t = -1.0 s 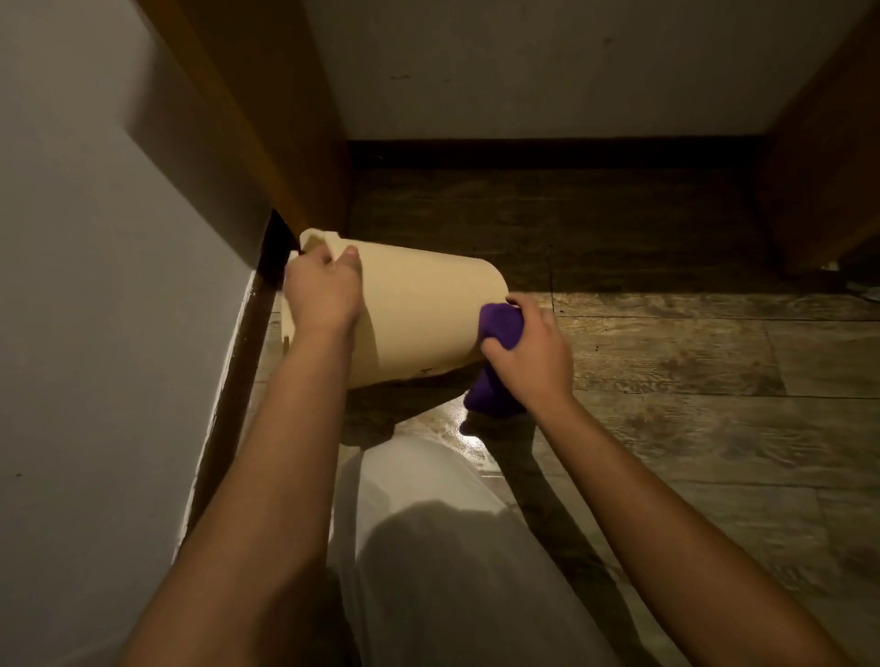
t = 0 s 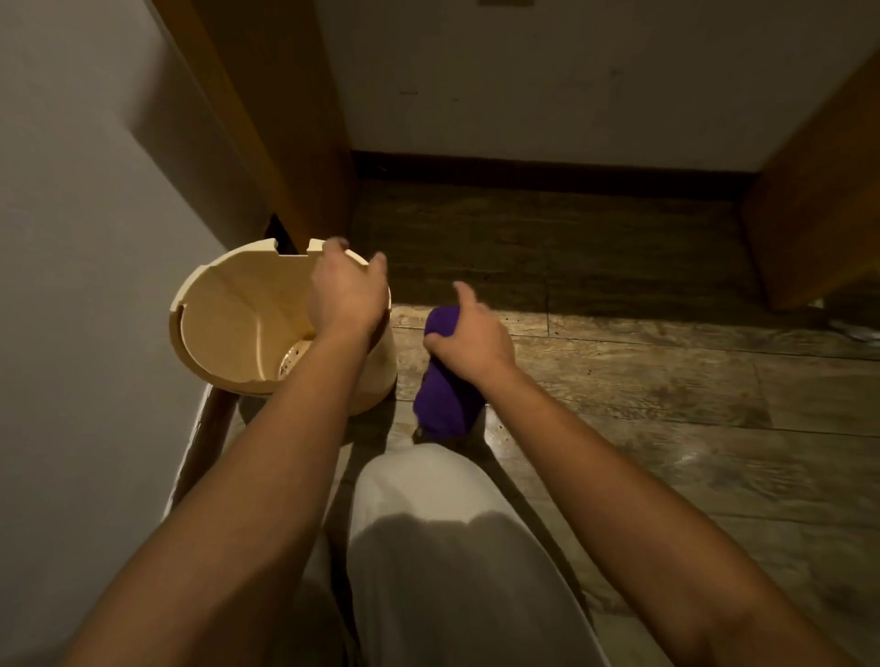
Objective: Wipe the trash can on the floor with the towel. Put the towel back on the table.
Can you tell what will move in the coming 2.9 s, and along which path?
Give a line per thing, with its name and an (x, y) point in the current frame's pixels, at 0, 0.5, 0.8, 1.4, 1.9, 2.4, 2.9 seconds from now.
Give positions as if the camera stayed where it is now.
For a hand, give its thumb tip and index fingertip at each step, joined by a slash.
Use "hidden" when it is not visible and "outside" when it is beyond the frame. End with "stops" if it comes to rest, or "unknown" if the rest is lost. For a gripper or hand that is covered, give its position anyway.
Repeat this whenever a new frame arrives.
beige plastic trash can: (282, 327) (298, 335) stops
purple towel: (447, 375) (478, 200) (473, 202) hidden hidden hidden hidden
left hand: (379, 253)/(349, 244) (489, 150)/(480, 169) (449, 112)/(469, 132) unknown
right hand: (424, 334)/(458, 278) (495, 191)/(535, 138) (480, 164)/(491, 174) unknown

